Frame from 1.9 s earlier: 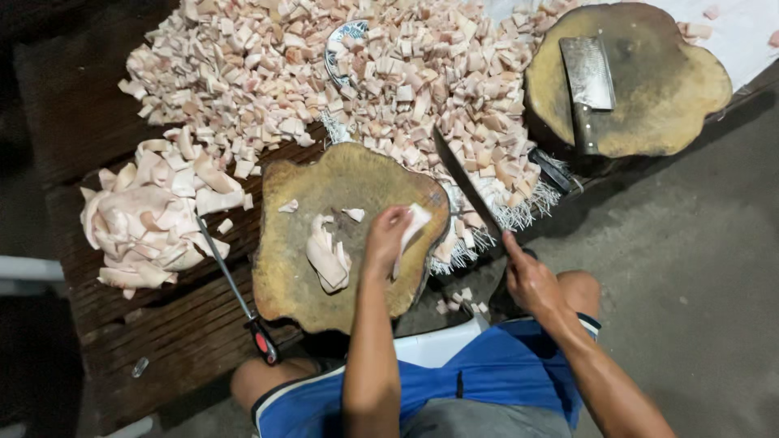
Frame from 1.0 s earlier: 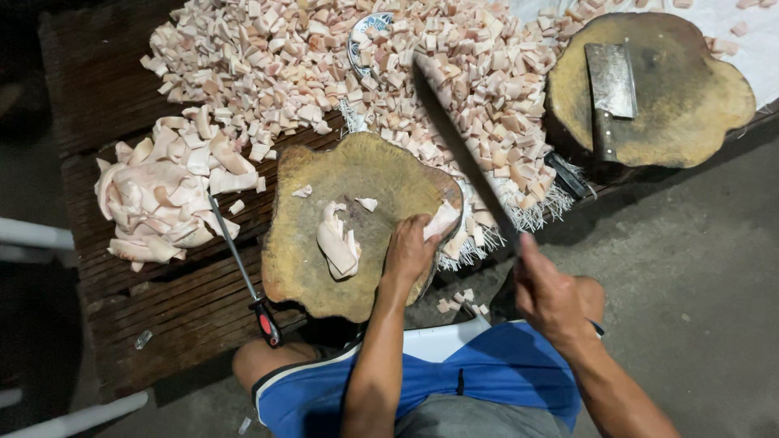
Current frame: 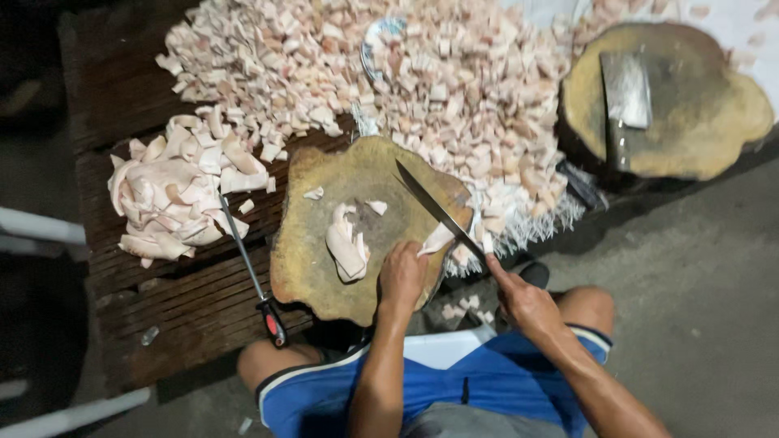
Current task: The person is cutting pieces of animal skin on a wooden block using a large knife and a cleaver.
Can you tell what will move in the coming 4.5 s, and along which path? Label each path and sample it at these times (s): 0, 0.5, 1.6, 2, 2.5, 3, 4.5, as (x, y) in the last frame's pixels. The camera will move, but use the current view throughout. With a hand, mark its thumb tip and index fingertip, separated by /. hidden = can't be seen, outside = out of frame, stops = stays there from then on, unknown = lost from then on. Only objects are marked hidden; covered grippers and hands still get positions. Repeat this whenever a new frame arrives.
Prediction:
long dark knife: (453, 227) (529, 179) (500, 185) (456, 230) (486, 218) (478, 240) (485, 224)
wide cream skin strip: hidden hidden hidden hidden hidden (344, 238) (447, 234)
left hand: (427, 254)/(420, 246) (439, 252)/(431, 245) (438, 256)/(431, 249) (428, 253)/(427, 254) (415, 263)/(407, 258) (351, 252)/(342, 236) (435, 236)/(432, 228)
right hand: (503, 295)/(492, 252) (539, 285)/(545, 251) (535, 286)/(540, 247) (507, 303)/(495, 260) (533, 291)/(516, 251) (504, 288)/(506, 255) (514, 291)/(516, 254)

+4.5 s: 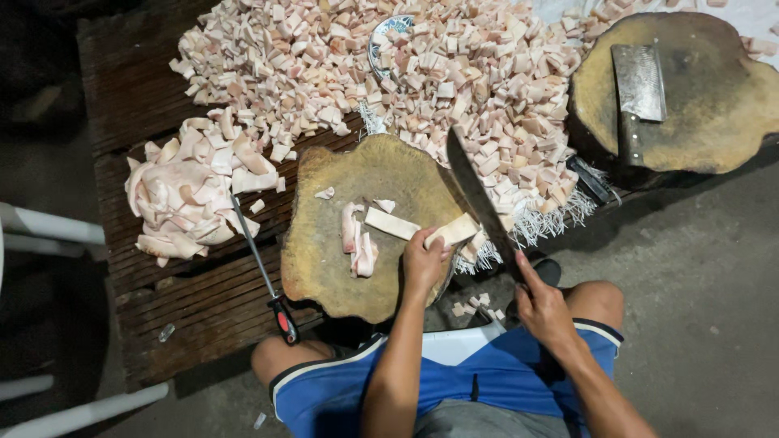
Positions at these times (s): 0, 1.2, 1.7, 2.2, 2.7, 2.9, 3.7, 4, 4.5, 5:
long dark knife: (489, 221) (514, 169) (514, 160) (481, 212) (452, 229) (473, 210) (495, 215) (515, 163) (507, 182) (470, 221)
flat white skin strip: (391, 224) (391, 224) (391, 224) (391, 224) (391, 219) (396, 222) (445, 214) (451, 220) (452, 224) (448, 227)
left hand: (440, 235)/(437, 227) (438, 237)/(434, 225) (437, 231)/(430, 224) (439, 234)/(432, 229) (411, 236)/(411, 214) (407, 236)/(399, 214) (449, 235)/(437, 209) (446, 236)/(439, 217) (455, 237)/(438, 217) (442, 246)/(427, 232)
right hand: (520, 288)/(520, 250) (535, 279)/(539, 245) (542, 270)/(554, 228) (520, 281)/(515, 241) (502, 297)/(490, 254) (509, 277)/(510, 240) (523, 272)/(523, 236) (548, 276)/(557, 240) (536, 264)/(538, 224) (514, 288)/(505, 247)

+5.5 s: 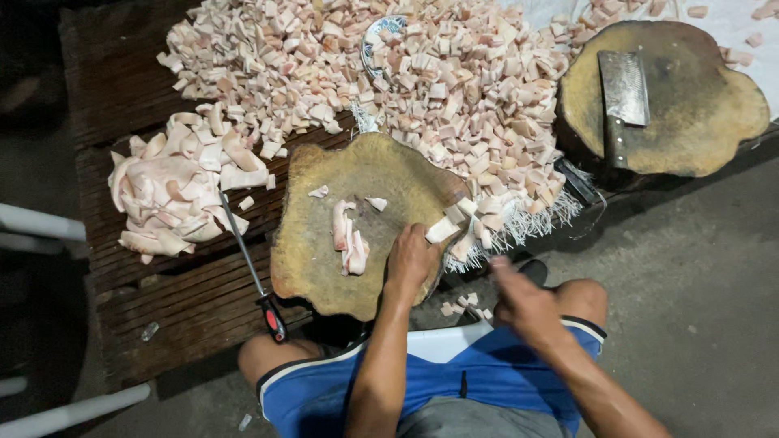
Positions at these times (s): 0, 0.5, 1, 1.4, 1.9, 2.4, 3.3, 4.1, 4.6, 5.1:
long dark knife: (475, 229) (446, 244) (480, 211) (484, 216) (495, 215) (502, 173) (514, 163) (457, 223) (527, 158) (503, 172)
flat white skin strip: (442, 231) (449, 213) hidden hidden hidden hidden hidden hidden hidden hidden
thin pink skin strip: hidden hidden (345, 219) (339, 216) (448, 212) (437, 221) (435, 227) stops
left hand: (440, 243)/(425, 229) (393, 234)/(372, 220) (350, 231)/(335, 224) (349, 215)/(333, 205) (427, 236)/(439, 219) (412, 247)/(421, 240) (423, 244)/(419, 233) (432, 246)/(428, 233) (437, 240)/(430, 224) (440, 243)/(428, 229)
right hand: (506, 304)/(499, 265) (504, 318)/(494, 273) (507, 266)/(507, 230) (512, 271)/(513, 238) (520, 277)/(525, 243) (542, 279)/(549, 240) (541, 278)/(554, 238) (515, 294)/(498, 253) (546, 273)/(564, 235) (538, 283)/(547, 246)

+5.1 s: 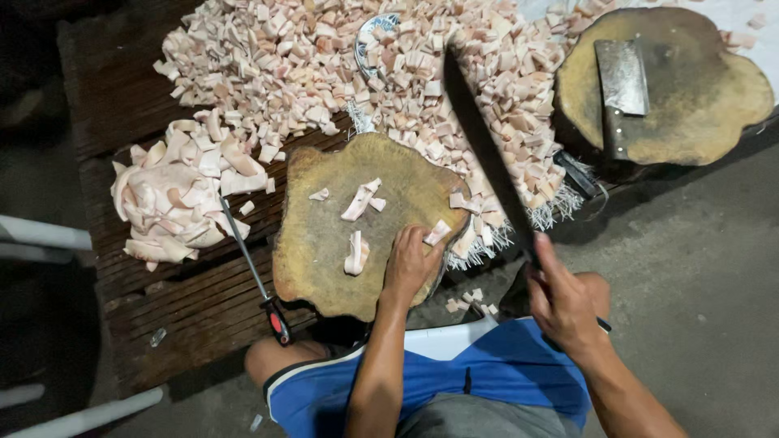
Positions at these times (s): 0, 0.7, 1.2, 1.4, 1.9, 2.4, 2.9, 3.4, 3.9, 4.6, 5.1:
long dark knife: (498, 174) (449, 241) (479, 213) (483, 213) (466, 224) (465, 227) (468, 222) (507, 157) (486, 215) (484, 206) (458, 226)
narrow pinkish skin strip: (360, 200) (360, 200) (370, 199) (406, 203) (441, 228) (436, 232) (443, 226) (441, 230) (446, 229) (434, 238) (435, 235)
left hand: (438, 246)/(426, 233) (371, 219)/(361, 207) (371, 204)/(362, 204) (399, 205)/(401, 204) (431, 239)/(420, 228) (414, 226)/(410, 225) (440, 242)/(429, 226) (442, 245)/(430, 225) (437, 245)/(428, 231) (435, 245)/(426, 235) (435, 245)/(427, 238)
right hand: (537, 284)/(544, 246) (507, 311)/(495, 267) (518, 272)/(512, 235) (521, 278)/(518, 240) (510, 288)/(502, 249) (504, 289)/(498, 251) (512, 288)/(496, 248) (548, 279)/(557, 241) (522, 277)/(515, 237) (528, 285)/(519, 241) (503, 284)/(492, 248)

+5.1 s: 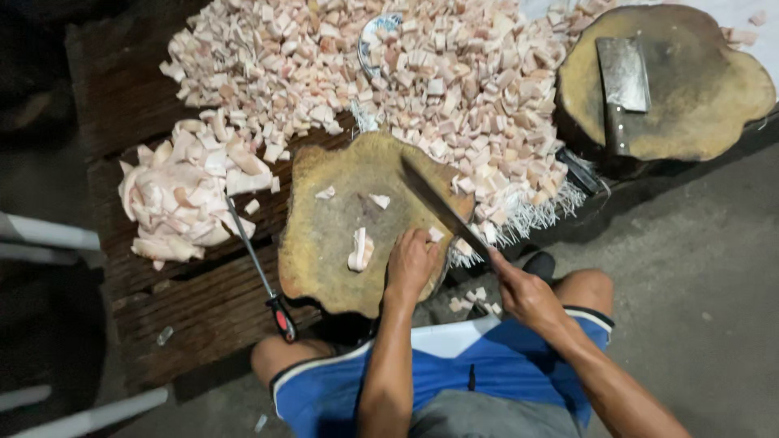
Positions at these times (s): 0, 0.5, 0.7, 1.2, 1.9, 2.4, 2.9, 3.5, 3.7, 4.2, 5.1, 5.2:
long dark knife: (458, 226) (461, 239) (474, 218) (488, 206) (482, 188) (461, 224) (445, 230) (443, 241) (464, 228) (492, 205) (394, 195) (394, 195)
folded skin strip: (360, 249) (357, 247) (354, 230) (450, 229) (441, 231) (433, 236) (433, 237) (432, 245) (429, 247) hidden hidden hidden
left hand: (434, 246)/(427, 238) (351, 247)/(346, 246) (359, 238)/(358, 234) (442, 245)/(430, 228) (443, 243)/(427, 230) (428, 255)/(417, 241) (431, 249)/(421, 238) (431, 253)/(422, 245) (430, 253)/(420, 243) (415, 244)/(406, 241) (277, 224)/(256, 221) (241, 227)/(218, 227)
right hand: (502, 285)/(492, 248) (512, 306)/(502, 262) (517, 285)/(510, 244) (525, 277)/(522, 238) (518, 271)/(514, 227) (512, 290)/(497, 247) (507, 297)/(484, 257) (506, 308)/(486, 269) (512, 298)/(505, 258) (533, 271)/(521, 230) (329, 211)/(324, 196) (293, 202)/(292, 190)

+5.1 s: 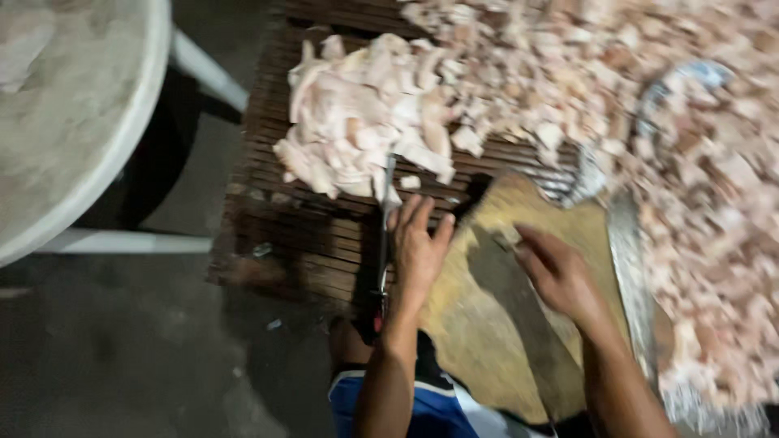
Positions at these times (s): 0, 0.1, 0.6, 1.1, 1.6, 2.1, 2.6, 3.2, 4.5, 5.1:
large bunch of skin strips: hidden hidden (384, 119) (390, 122) (391, 125) (387, 145) (478, 217) (521, 313) (526, 305) (526, 305)
small bunch of skin strips: hidden hidden hidden hidden hidden hidden (352, 214) (352, 214) (414, 218) (534, 329)
left hand: (450, 220)/(430, 202) (409, 195)/(385, 178) (363, 149)/(317, 130) (367, 145)/(341, 122) (377, 153)/(383, 124) (376, 159)/(379, 131) (476, 231)/(467, 176) (522, 346)/(511, 298) (424, 249)/(411, 207) (513, 351)/(507, 317)
right hand: (523, 253)/(523, 227) (478, 203)/(480, 183) (457, 178)/(472, 159) (429, 127)/(460, 95) (405, 135)/(411, 117) (400, 152)/(397, 129) (486, 234)/(492, 211) (538, 331)/(551, 301) (438, 234)/(444, 221) (549, 320)/(564, 305)

